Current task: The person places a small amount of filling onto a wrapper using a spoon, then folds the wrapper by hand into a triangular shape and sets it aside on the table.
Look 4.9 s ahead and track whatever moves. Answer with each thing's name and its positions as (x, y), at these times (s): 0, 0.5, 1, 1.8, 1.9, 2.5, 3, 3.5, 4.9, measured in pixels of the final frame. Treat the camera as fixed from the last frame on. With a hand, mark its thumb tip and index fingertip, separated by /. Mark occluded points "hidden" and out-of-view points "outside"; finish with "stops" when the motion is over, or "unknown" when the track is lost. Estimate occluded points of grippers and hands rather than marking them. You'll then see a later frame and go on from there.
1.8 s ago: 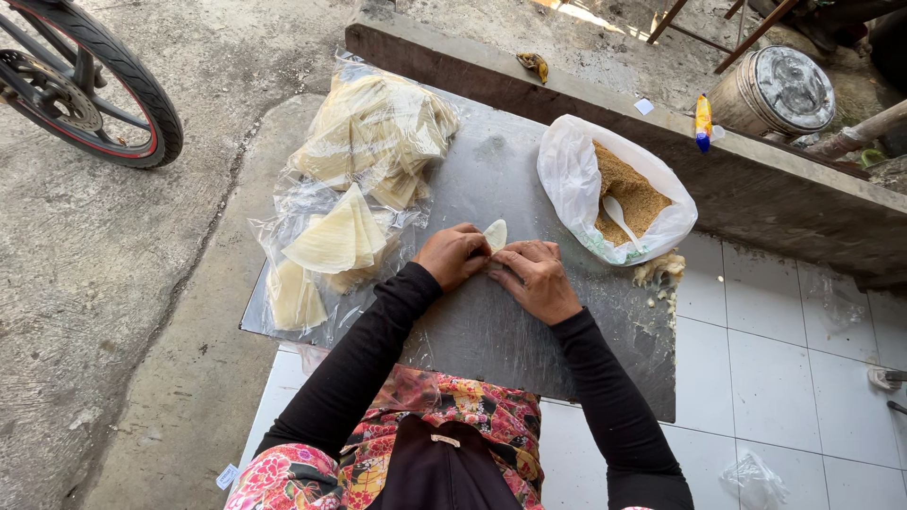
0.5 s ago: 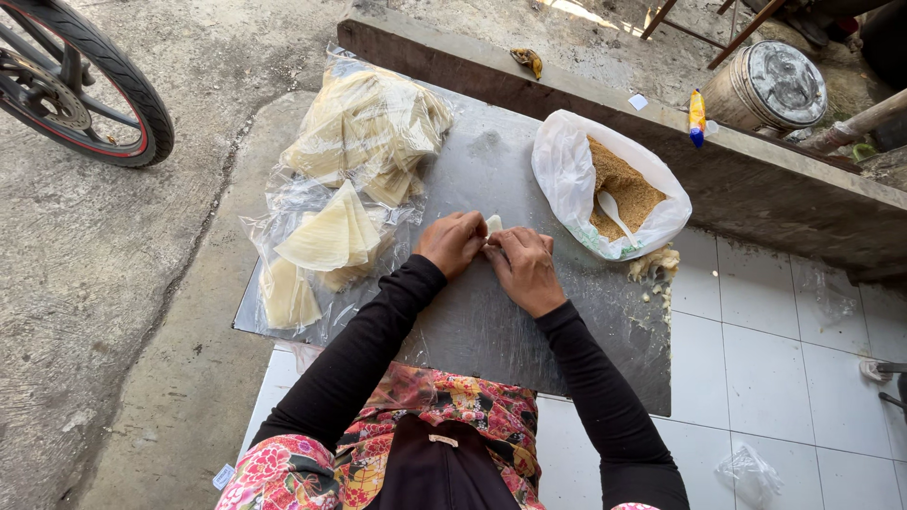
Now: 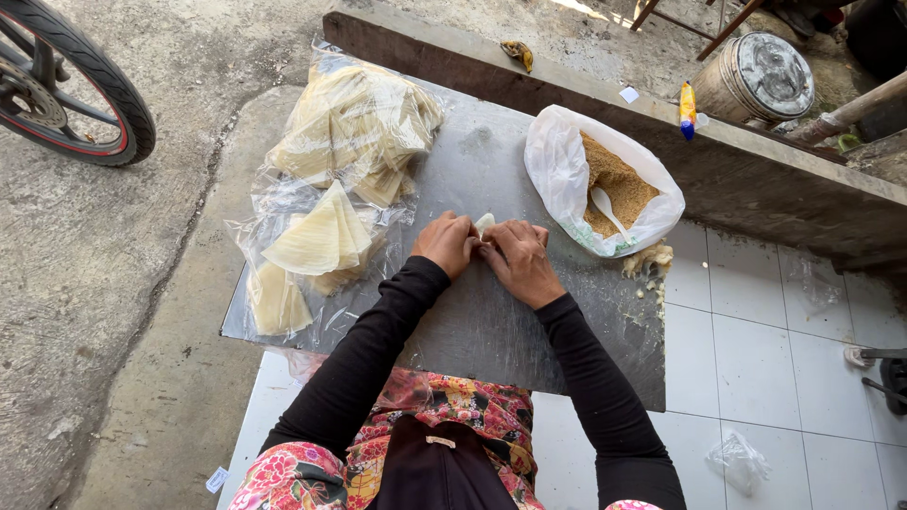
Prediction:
pale triangular pastry wrapper: (483, 228) (486, 228) (489, 228) (488, 221) (487, 218) (489, 209) (424, 437) hidden hidden
left hand: (474, 239)/(469, 235) (477, 233)/(472, 229) (480, 238)/(474, 227) (479, 216)/(475, 215) (478, 209)/(473, 209) (477, 206)/(473, 207) (473, 206)/(468, 208) (480, 209)/(475, 209) (478, 213)/(475, 211)
right hand: (485, 248)/(488, 236) (485, 243)/(488, 231) (494, 237)/(495, 226) (502, 236)/(495, 215) (508, 235)/(497, 209) (498, 216)/(500, 204) (437, 438)/(431, 433) (437, 425)/(433, 418) (521, 223)/(529, 199)

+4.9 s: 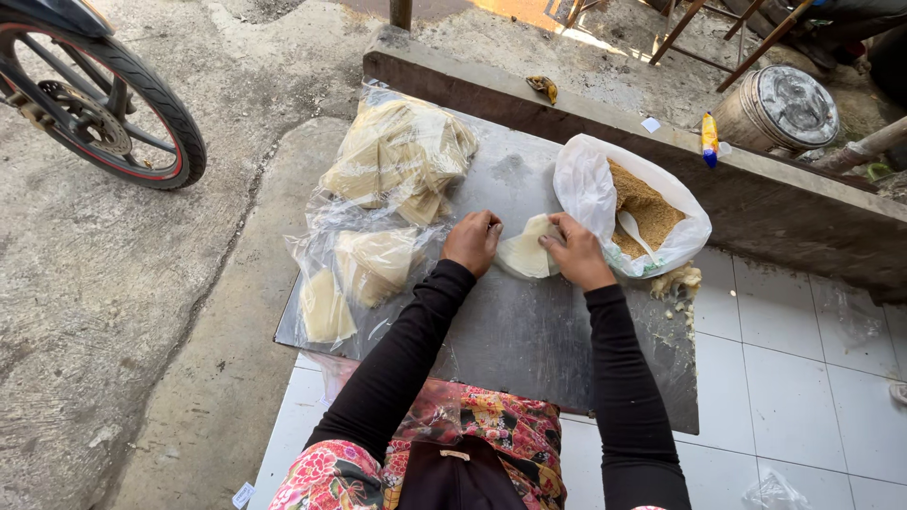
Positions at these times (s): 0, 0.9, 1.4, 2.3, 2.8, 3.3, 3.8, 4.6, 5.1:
white plastic spoon: (633, 229) (628, 222) (628, 230) (560, 271) (537, 278) (643, 233) (629, 218) stops
pale triangular pastry wrapper: (526, 252) (535, 259) (534, 263) (526, 284) stops
left hand: (499, 226)/(495, 226) (520, 258)/(515, 248) (515, 257)/(516, 246) (508, 279)/(501, 270) (507, 275)/(498, 267) (511, 261)/(507, 258) (514, 271)/(516, 261) (514, 282)/(517, 268) (513, 286)/(516, 272)
right hand: (540, 236)/(547, 213) (641, 235)/(648, 233) (643, 240)/(643, 236) (579, 278)/(577, 273) (560, 292)/(555, 279) (658, 251)/(661, 247) (553, 300)/(554, 292) (534, 285)/(541, 277) (536, 284)/(537, 271)

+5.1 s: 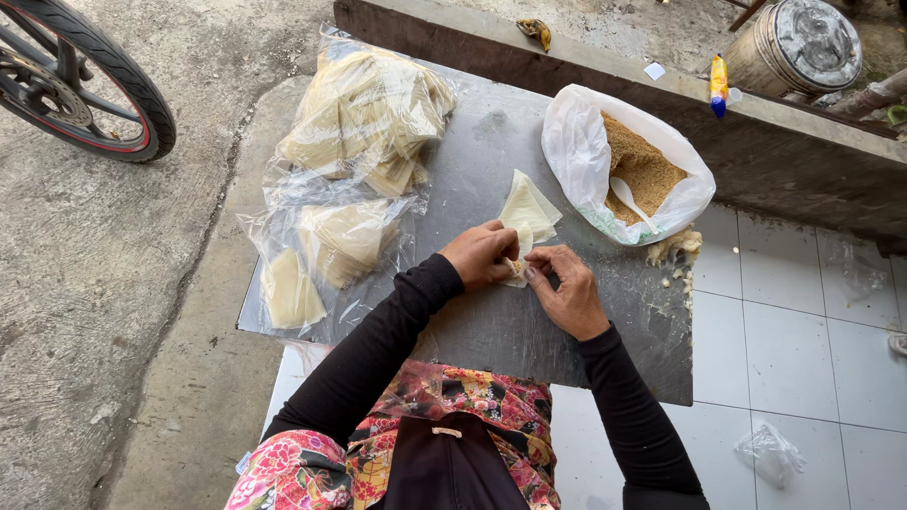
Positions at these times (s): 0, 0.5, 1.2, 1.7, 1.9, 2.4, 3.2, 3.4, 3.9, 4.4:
pale triangular pastry wrapper: (520, 264) (522, 249) (523, 248) (522, 247) (520, 251) (519, 252) (518, 248) (514, 246) (514, 243) (516, 257)
left hand: (506, 270)/(509, 255) (510, 269)/(511, 261) (512, 277)/(505, 265) (518, 260)/(509, 252) (513, 251)/(508, 241) (513, 244)/(509, 235) (508, 256)/(505, 244) (507, 245)/(499, 240) (509, 245)/(504, 235) (507, 254)/(498, 246)
right hand: (529, 269)/(530, 255) (522, 271)/(525, 261) (528, 271)/(527, 257) (526, 260)/(529, 251) (526, 256)/(528, 247) (521, 266)/(525, 255) (520, 252)/(526, 245) (517, 257)/(525, 244) (520, 252)/(527, 242) (529, 284)/(524, 256)

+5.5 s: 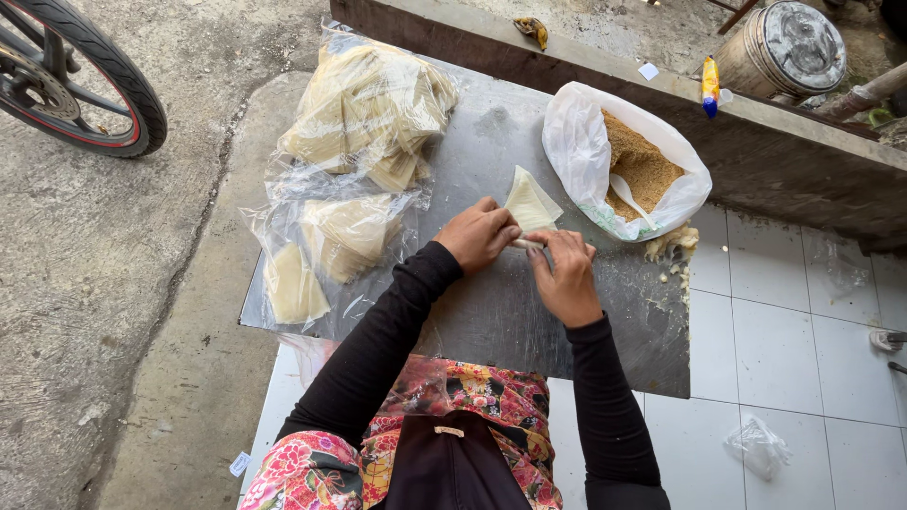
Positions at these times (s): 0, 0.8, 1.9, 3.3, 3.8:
white plastic spoon: (626, 194) (626, 194) (625, 193) (642, 191) (531, 247)
pale triangular pastry wrapper: (530, 204) (519, 234) (517, 238) stops
left hand: (514, 231)/(510, 229) (495, 229)/(489, 222) (496, 234)/(493, 213) (495, 238)/(491, 223) (490, 227)/(489, 221)
right hand: (529, 251)/(528, 238) (469, 428)/(461, 394) (643, 211)/(653, 207) (669, 209)/(666, 210) (558, 257)/(557, 252)

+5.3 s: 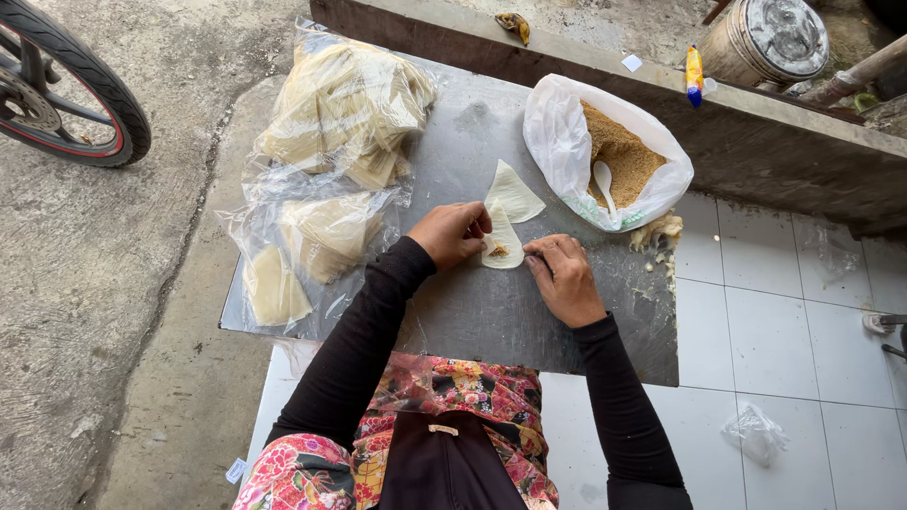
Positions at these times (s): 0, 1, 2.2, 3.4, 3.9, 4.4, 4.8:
pale triangular pastry wrapper: (500, 244) (496, 236) (496, 225) (496, 226) (496, 227) (493, 228) (493, 243)
left hand: (480, 244)/(481, 229) (483, 248)/(486, 237) (492, 243)/(482, 236) (490, 233)/(484, 224) (491, 225)/(483, 219) (492, 230)/(483, 222) (486, 253)/(474, 250)
right hand: (530, 258)/(530, 249) (507, 249)/(508, 240) (506, 240)/(505, 230) (500, 237)/(503, 228) (500, 233)/(504, 227) (502, 233)/(504, 225) (497, 265)/(495, 247)

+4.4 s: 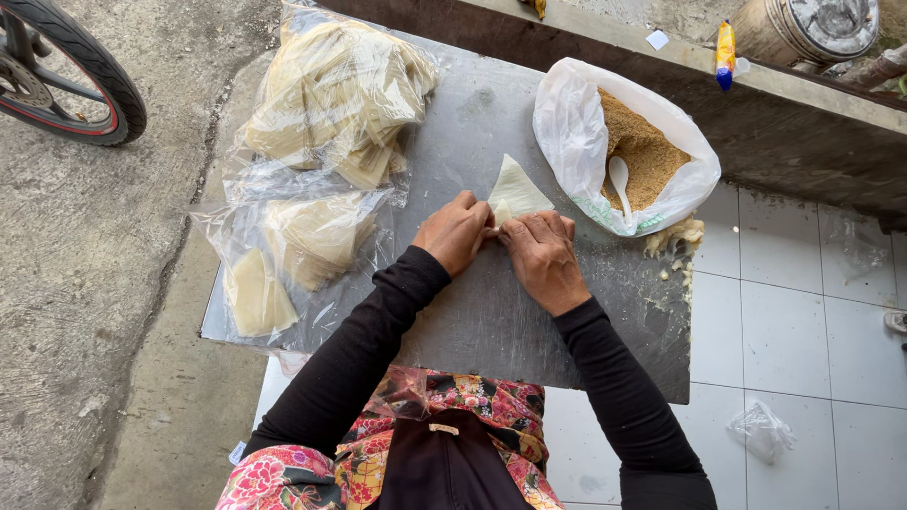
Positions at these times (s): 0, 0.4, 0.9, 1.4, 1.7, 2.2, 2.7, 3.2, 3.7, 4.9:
white plastic spoon: (621, 180) (621, 180) (621, 180) (621, 180) (621, 180) (621, 180) (621, 180) (620, 178) (632, 172) (585, 192)
pale triangular pastry wrapper: (495, 231) (494, 248) (484, 232) (491, 221) (496, 220) (462, 408) hidden hidden hidden hidden
pale triangular pastry wrapper: (517, 191) (517, 191) (517, 191) (517, 191) (517, 191) (517, 191) (517, 191) (517, 191) (517, 191) (493, 232)
left hand: (493, 232)/(484, 222) (486, 256)/(474, 252) (474, 215)/(475, 205) (477, 219)/(473, 211) (482, 221)/(476, 209) (503, 213)/(483, 202) (505, 212)/(490, 205) (493, 203)/(497, 195) (505, 209)/(489, 202) (466, 210)/(459, 205)
right hand: (504, 238)/(506, 229) (497, 272)/(495, 254) (507, 243)/(496, 203) (519, 225)/(492, 189) (494, 231)/(492, 209) (483, 407)/(475, 395) (447, 402)/(444, 369) (622, 204)/(635, 202) (648, 196)/(658, 196) (617, 200)/(612, 196)

